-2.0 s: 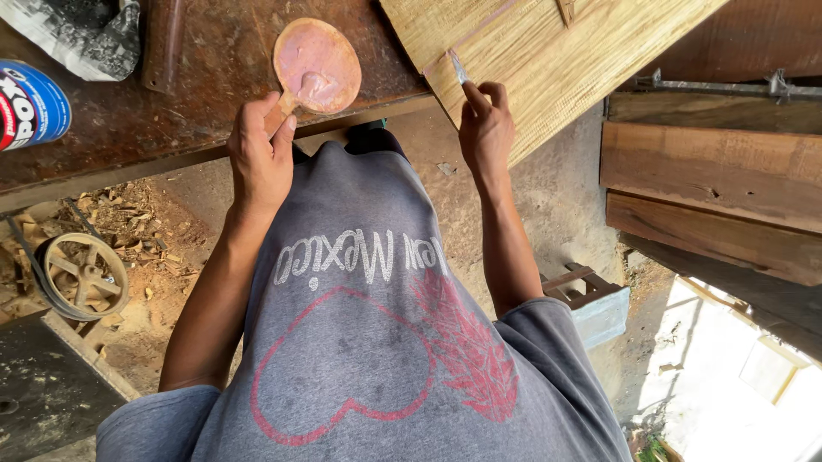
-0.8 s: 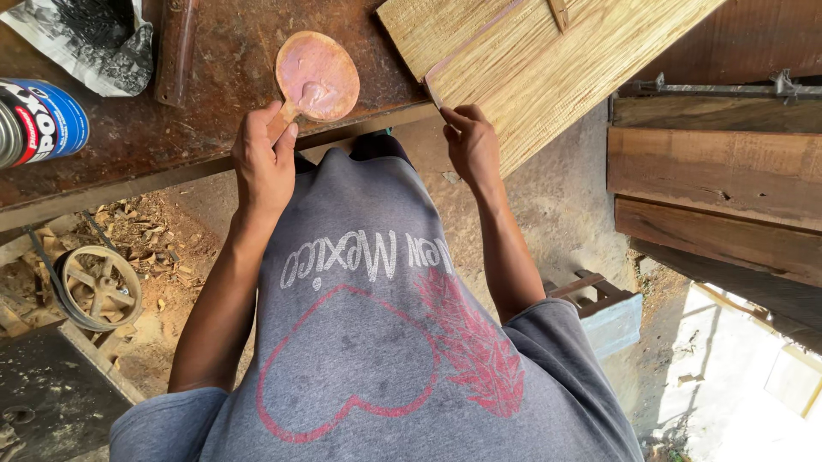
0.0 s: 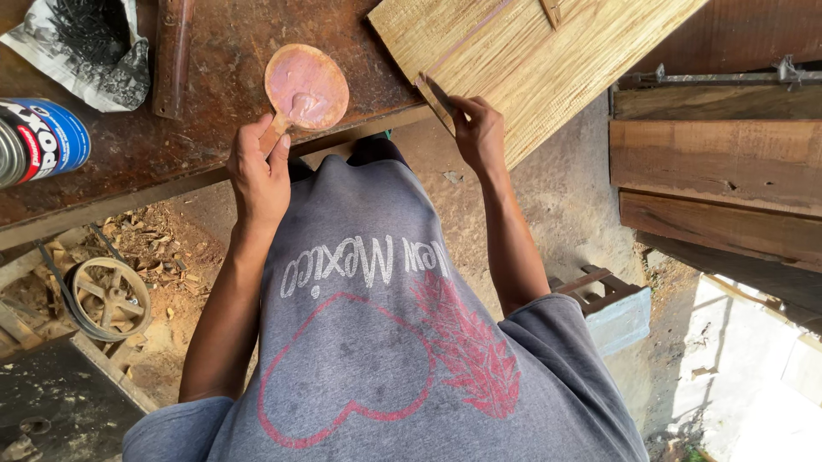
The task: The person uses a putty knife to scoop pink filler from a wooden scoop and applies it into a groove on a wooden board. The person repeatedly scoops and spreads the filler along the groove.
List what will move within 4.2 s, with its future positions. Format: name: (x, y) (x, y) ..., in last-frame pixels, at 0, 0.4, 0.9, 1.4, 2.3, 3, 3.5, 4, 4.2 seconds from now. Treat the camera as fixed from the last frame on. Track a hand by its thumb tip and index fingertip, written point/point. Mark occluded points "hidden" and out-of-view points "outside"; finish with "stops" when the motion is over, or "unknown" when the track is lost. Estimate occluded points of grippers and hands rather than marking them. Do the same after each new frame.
round wooden scoop with pink filler: (303, 92) (308, 88) (318, 89) (323, 85) (336, 83) stops
small metal putty knife: (443, 99) (489, 71) outside outside outside outside outside outside outside
left hand: (285, 138)/(267, 121) (291, 135)/(273, 117) (306, 133)/(286, 121) (315, 130)/(291, 118) (323, 125)/(301, 112) stops
right hand: (457, 106)/(451, 96) (492, 84)/(491, 69) outside outside outside outside outside outside outside

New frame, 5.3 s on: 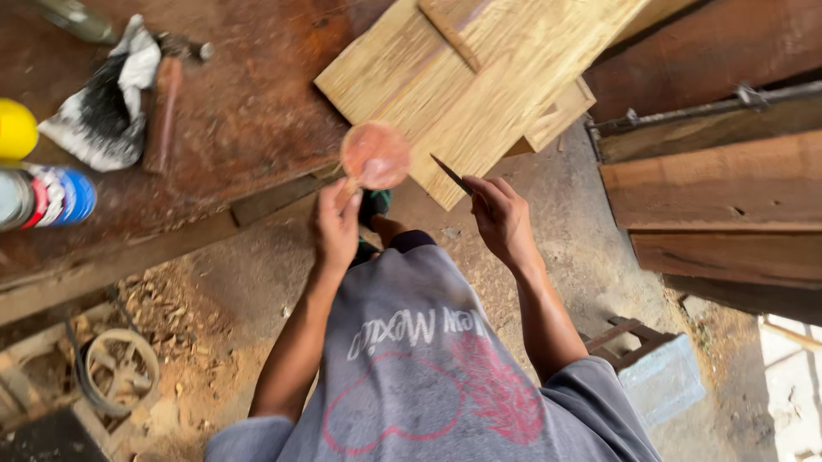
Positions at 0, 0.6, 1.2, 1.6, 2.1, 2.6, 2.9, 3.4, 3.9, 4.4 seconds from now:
round wooden scoop with pink filler: (372, 159) (410, 115) (380, 62) (362, 79) (359, 83) (356, 87) (356, 86) (349, 94) stops
small metal putty knife: (455, 177) (437, 138) outside outside outside outside outside outside outside outside
left hand: (355, 197)/(342, 183) (389, 158)/(377, 137) (375, 108)/(359, 91) (360, 120)/(342, 112) (358, 124)/(340, 116) (356, 126)/(339, 119) (356, 124)/(338, 118) (351, 133)/(333, 125) stops
right hand: (476, 195)/(467, 178) (460, 156)/(449, 140) outside outside outside outside outside (497, 1)/outside outside outside

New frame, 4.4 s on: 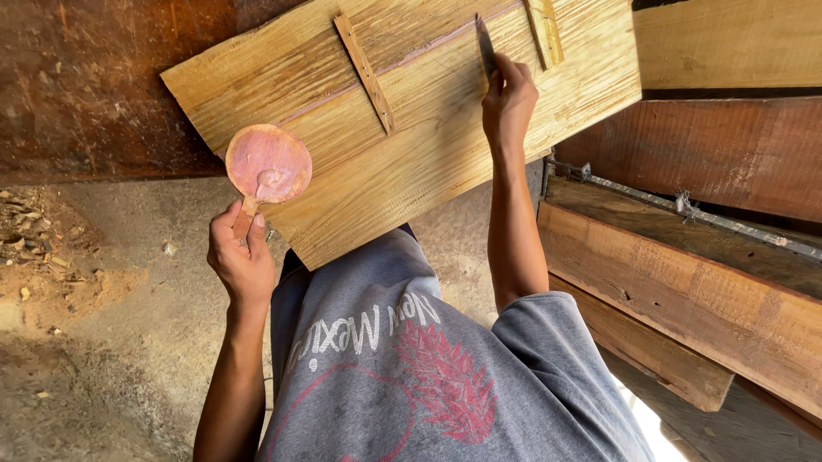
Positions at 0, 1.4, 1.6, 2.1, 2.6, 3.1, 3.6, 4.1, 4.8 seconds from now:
round wooden scoop with pink filler: (267, 169) (274, 161) (274, 162) (276, 163) (282, 162) (281, 163) (284, 161) (288, 161) (194, 191)
small metal putty knife: (487, 49) (519, 30) (522, 34) (528, 28) (488, 44) (509, 45) (474, 57) (562, 42) (372, 134)
left hand: (259, 216)/(237, 206) (266, 210)/(244, 199) (266, 209)/(244, 199) (267, 210)/(245, 199) (273, 209)/(251, 199) (272, 209)/(250, 199) (274, 209)/(253, 198) (279, 211)/(258, 200) (199, 238)/(179, 232)
right hand: (496, 70)/(491, 57) (516, 62)/(517, 35) (521, 66)/(518, 44) (531, 66)/(527, 40) (499, 81)/(489, 61) (527, 68)/(523, 52) (499, 75)/(493, 61) (558, 66)/(562, 46) (386, 157)/(386, 144)

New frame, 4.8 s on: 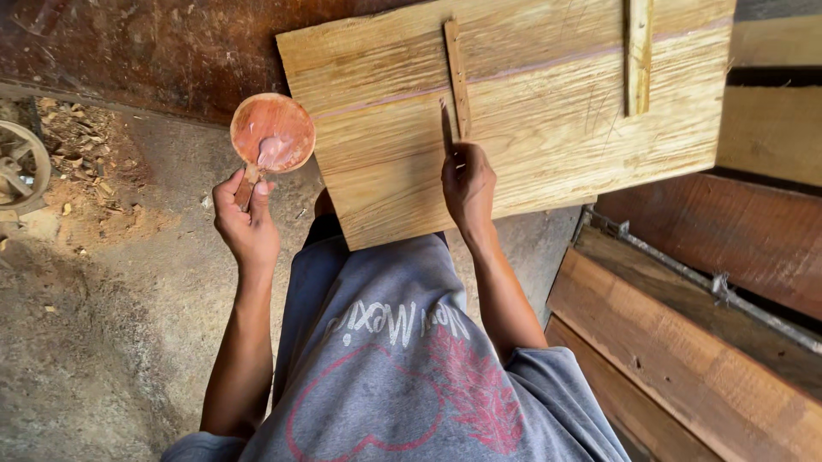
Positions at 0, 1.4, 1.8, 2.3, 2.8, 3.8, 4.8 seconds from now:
round wooden scoop with pink filler: (270, 139) (261, 88) (274, 84) (274, 79) (276, 81) (330, 109) (303, 86)
small metal putty knife: (447, 132) (497, 120) (466, 119) (508, 110) (475, 110) (475, 162) (464, 113)
left hand: (261, 184)/(244, 173) (234, 128)/(223, 111) (243, 122)/(233, 105) (245, 120)/(233, 101) (248, 121)/(238, 102) (308, 134)/(312, 125) (266, 118)/(258, 95)
right hand: (453, 157)/(457, 144) (494, 151)/(497, 128) (458, 155)/(460, 132) (506, 138)/(504, 121) (480, 139)/(475, 121) (447, 146)/(446, 133) (450, 135)/(460, 119)

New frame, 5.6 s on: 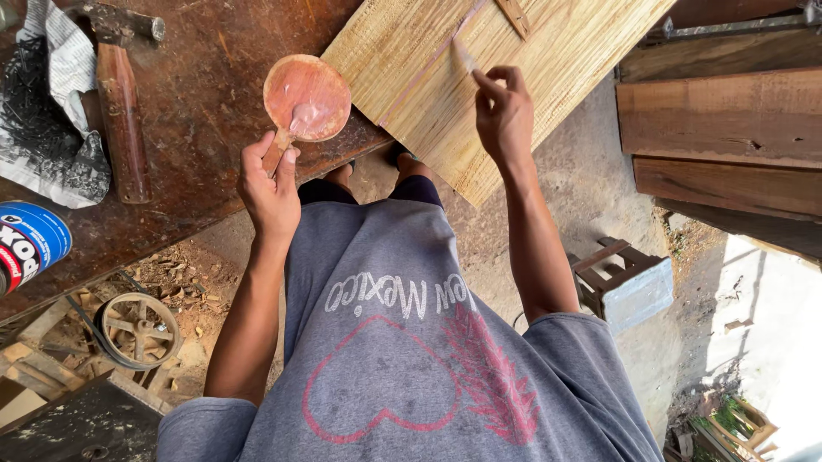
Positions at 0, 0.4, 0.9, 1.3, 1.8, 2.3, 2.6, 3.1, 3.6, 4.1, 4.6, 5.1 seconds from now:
small metal putty knife: (469, 63) (483, 40) (447, 83) (471, 54) (494, 57) (456, 80) (454, 67) (464, 69) (427, 96) (450, 67) (449, 81) (425, 90)
right hand: (479, 88)/(473, 72) (497, 65)/(490, 53) (469, 104)/(459, 94) (485, 79)/(476, 67) (499, 77)/(489, 68) (477, 86)/(470, 75) (464, 97)/(462, 69) (473, 101)/(468, 80) (446, 125)/(432, 108) (467, 96)/(456, 80) (468, 109)/(460, 91) (424, 135)/(430, 104)

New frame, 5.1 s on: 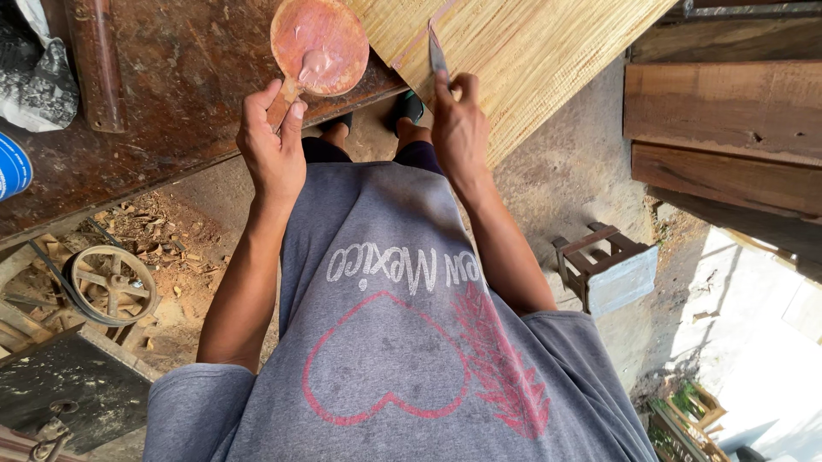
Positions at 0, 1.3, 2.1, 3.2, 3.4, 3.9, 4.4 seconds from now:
round wooden scoop with pink filler: (316, 53) (311, 55) (307, 77) (248, 78) (247, 70) (244, 62) (232, 62)
small metal putty knife: (438, 58) (432, 76) (358, 84) (320, 145) (271, 100) (273, 124) (281, 103)
left hand: (298, 103)/(278, 84) (295, 106)/(275, 87) (283, 122)/(273, 106) (194, 86)/(198, 72) (185, 75)/(189, 67) (170, 42)/(171, 53) (165, 46)/(165, 53)
right hand: (434, 107)/(442, 74) (451, 102)/(442, 80) (391, 124)/(380, 101) (339, 171)/(334, 155) (293, 136)/(284, 115) (286, 153)/(274, 131) (289, 120)/(290, 124)

